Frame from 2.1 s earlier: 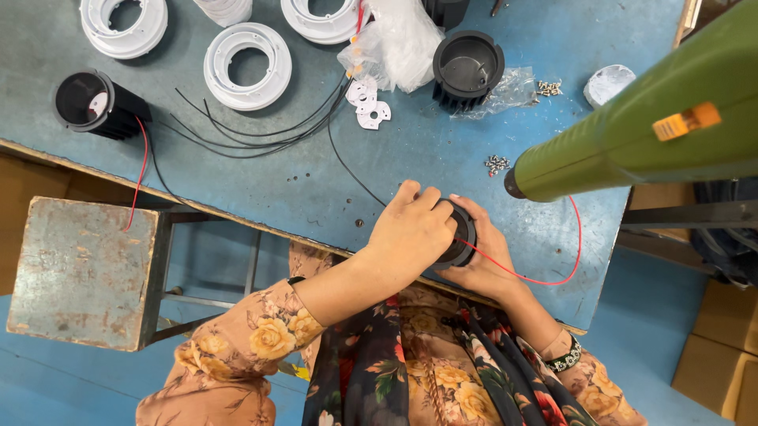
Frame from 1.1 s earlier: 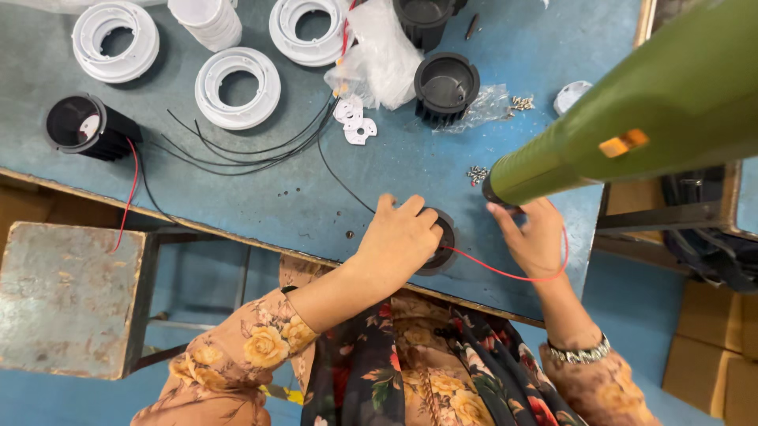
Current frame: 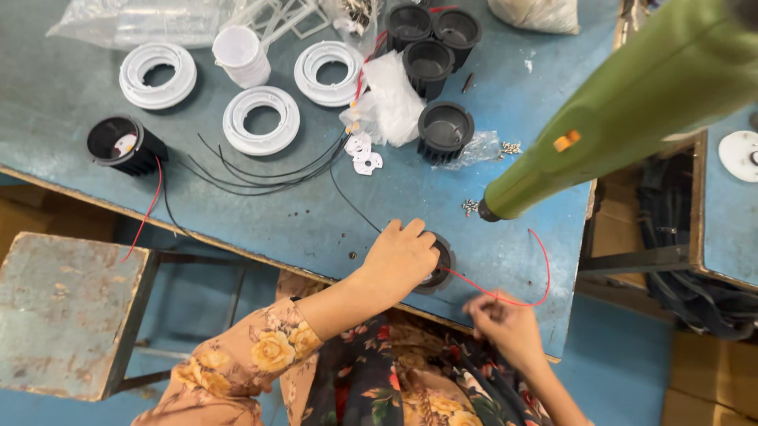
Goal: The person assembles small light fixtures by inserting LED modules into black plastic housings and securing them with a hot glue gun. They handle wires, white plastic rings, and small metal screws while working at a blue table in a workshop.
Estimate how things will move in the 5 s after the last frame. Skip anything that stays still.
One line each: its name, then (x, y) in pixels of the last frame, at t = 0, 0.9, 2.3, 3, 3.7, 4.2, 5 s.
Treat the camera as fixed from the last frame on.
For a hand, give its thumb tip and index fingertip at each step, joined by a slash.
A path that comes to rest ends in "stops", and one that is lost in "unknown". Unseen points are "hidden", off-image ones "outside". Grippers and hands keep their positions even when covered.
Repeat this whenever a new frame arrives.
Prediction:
green electric screwdriver: (628, 112) (628, 112) (628, 112) (628, 112) (613, 229) (581, 239) (567, 240)
left hand: (420, 264)/(419, 262) (423, 263)/(421, 263) (414, 275)/(424, 273) (413, 275)/(427, 277) (419, 274)/(433, 276) (419, 272)/(430, 272) (418, 283)/(433, 274)
right hand: (474, 312)/(473, 309) (511, 317)/(510, 309) (446, 287)/(449, 279) (458, 275)/(463, 260) (662, 290)/(584, 203) (594, 291)/(535, 218) (589, 281)/(511, 228)

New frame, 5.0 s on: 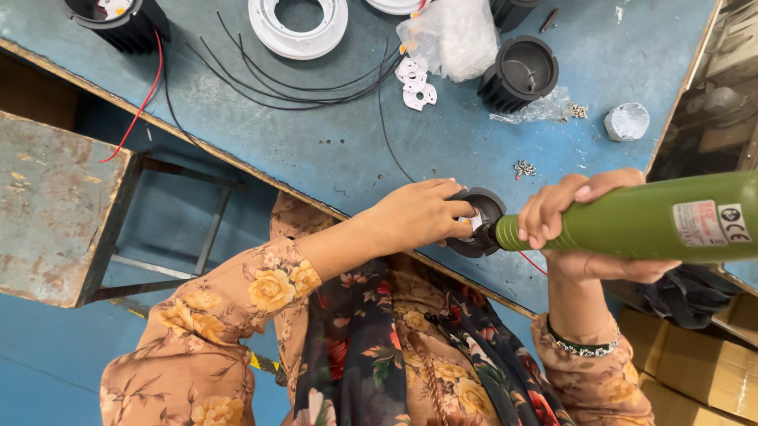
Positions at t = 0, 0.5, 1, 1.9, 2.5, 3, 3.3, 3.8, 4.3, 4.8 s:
green electric screwdriver: (640, 221) (632, 218) (642, 232) (728, 263) outside outside stops
black housing with LED module and wires: (475, 222) (475, 222) (474, 221) (453, 218) (453, 218) (453, 218) (456, 215) stops
left hand: (446, 241)/(465, 233) (445, 240)/(464, 234) (449, 235)/(467, 231) (471, 177)/(475, 168) (488, 159)/(492, 156) (489, 149)/(491, 140) (476, 136)/(472, 126) (452, 198)/(448, 192) (449, 202)/(446, 199) (447, 227)/(444, 207)
right hand: (682, 271)/(591, 199) (673, 269)/(583, 196) (723, 287)/(633, 201) outside/(736, 242) outside/(744, 190) (713, 233)/outside (444, 264)/(465, 221) (446, 253)/(458, 219) stops

